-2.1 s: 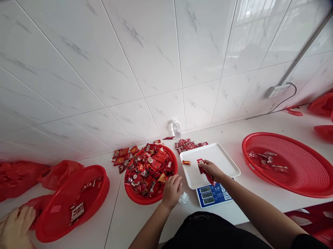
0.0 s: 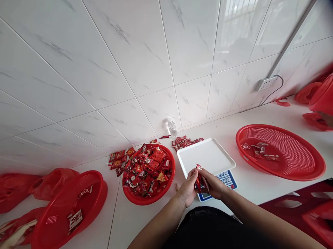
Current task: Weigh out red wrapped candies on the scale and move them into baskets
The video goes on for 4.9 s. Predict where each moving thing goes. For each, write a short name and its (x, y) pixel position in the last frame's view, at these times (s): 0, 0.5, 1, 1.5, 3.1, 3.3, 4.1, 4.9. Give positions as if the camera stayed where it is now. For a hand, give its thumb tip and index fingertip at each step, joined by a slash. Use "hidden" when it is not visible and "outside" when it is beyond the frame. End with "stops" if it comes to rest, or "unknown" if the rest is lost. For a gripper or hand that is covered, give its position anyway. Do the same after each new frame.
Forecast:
bunch of red wrapped candies: (200, 181) (202, 178) (202, 183) (177, 181) hidden hidden hidden hidden
bunch of red and gold wrapped candies: hidden hidden hidden hidden hidden hidden (153, 183) (194, 165)
left hand: (196, 171)/(201, 167) (209, 183)/(193, 164) (197, 179)/(191, 168) (180, 186)/(176, 172) unknown
right hand: (198, 169)/(195, 173) (200, 167)/(194, 171) (196, 171)/(195, 176) (179, 177)/(175, 177) (186, 193)/(186, 190) (183, 192)/(183, 190) (197, 189)/(198, 190) (213, 173)/(211, 174)

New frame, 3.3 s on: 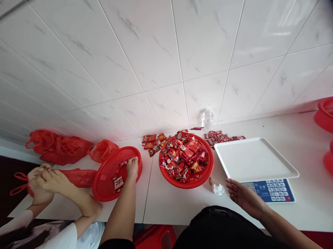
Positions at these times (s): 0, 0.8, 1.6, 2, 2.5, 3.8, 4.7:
bunch of red and gold wrapped candies: hidden (187, 165) (240, 157) (241, 156) (240, 158) (244, 159) (244, 159)
left hand: (139, 157)/(138, 158) (186, 169)/(187, 164) (242, 158)/(234, 147) (236, 169)/(237, 159) (232, 170)/(233, 164) (196, 167)/(183, 160) (195, 167)/(194, 164)
right hand: (229, 181)/(227, 180) (250, 182)/(250, 183) (271, 170)/(266, 170) (253, 154)/(249, 148) (241, 153)/(236, 148) (276, 168)/(266, 165) (274, 170)/(263, 166)

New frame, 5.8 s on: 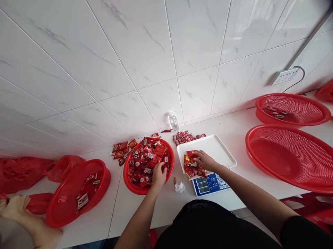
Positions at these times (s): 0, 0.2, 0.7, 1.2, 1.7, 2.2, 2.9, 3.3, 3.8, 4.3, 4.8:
bunch of red and gold wrapped candies: (193, 165) (192, 164) (190, 165) (193, 165) (193, 165) (193, 165) (190, 163) (190, 162) (192, 152) (264, 147) (270, 163)
few dark red wrapped candies: hidden hidden hidden hidden (154, 171) (194, 176) hidden hidden hidden hidden hidden
left hand: (165, 168)/(165, 164) (155, 174)/(153, 171) (161, 178)/(157, 172) (158, 176)/(157, 171) (160, 172)/(155, 164) (196, 182)/(194, 174) (186, 183)/(185, 177) (183, 185)/(183, 180) (185, 186)/(185, 181) (188, 187)/(187, 181) (187, 190)/(187, 184)
right hand: (195, 158)/(193, 152) (196, 165)/(197, 154) (192, 175)/(191, 161) (204, 178)/(205, 165) (201, 177)/(199, 167) (200, 175)/(205, 183) (187, 176)/(188, 159) (190, 167)/(187, 160) (194, 157)/(192, 156) (264, 146)/(266, 148) (205, 160)/(204, 146)

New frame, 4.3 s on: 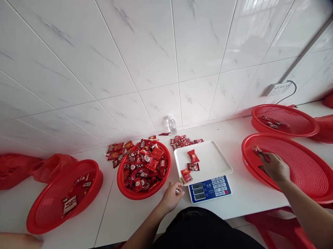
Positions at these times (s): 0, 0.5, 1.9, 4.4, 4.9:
bunch of red and gold wrapped candies: (261, 155) (264, 170) stops
left hand: (184, 193)/(184, 187) (183, 196)/(184, 190) (151, 182)/(152, 182) (157, 177)/(150, 173) (155, 181)/(154, 176)
right hand: (260, 155)/(262, 156) (203, 165)/(202, 152) (237, 155)/(239, 154) (219, 173)/(217, 170) (216, 173)/(213, 170)

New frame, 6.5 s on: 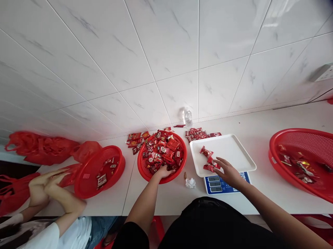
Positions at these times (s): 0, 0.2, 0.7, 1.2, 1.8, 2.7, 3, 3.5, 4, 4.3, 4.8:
handful of red wrapped candies: hidden hidden hidden hidden (172, 163) (201, 157) stops
few red wrapped candies: hidden hidden hidden hidden hidden hidden hidden hidden hidden (160, 162) (171, 157)
right hand: (214, 168)/(212, 161) (221, 172)/(218, 165) (222, 173)/(218, 167) (221, 174)/(217, 169) (223, 176)/(218, 170) (221, 175)/(216, 169) (218, 176)/(213, 170) (220, 179)/(215, 173) (220, 178)/(215, 173) (220, 179)/(216, 173) (217, 178)/(212, 172)

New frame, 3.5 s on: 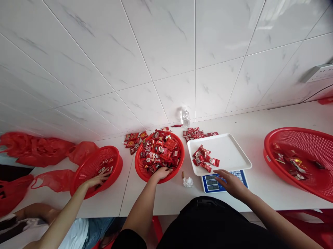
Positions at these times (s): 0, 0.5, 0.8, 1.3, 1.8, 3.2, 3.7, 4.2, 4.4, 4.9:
handful of red and white wrapped candies: (208, 159) (208, 159) (208, 159) (208, 159) (208, 159) (208, 159) (208, 159) (208, 159) (203, 158) (200, 157)
few red wrapped candies: hidden hidden (158, 163) (169, 157) (206, 174) hidden hidden hidden hidden hidden
left hand: (174, 170)/(171, 173) (163, 165)/(162, 166) (162, 165)/(160, 162) (171, 159)/(171, 160) (207, 178)/(206, 175) (244, 208)/(249, 213) (239, 206)/(238, 210) (231, 200)/(230, 203) (193, 169)/(194, 170) (170, 165)/(169, 167)
right hand: (217, 178)/(212, 172) (216, 177)/(212, 173) (217, 177)/(213, 173) (213, 177)/(209, 171) (209, 174)/(210, 175) (191, 167)/(190, 168) (189, 171)/(190, 172) unknown

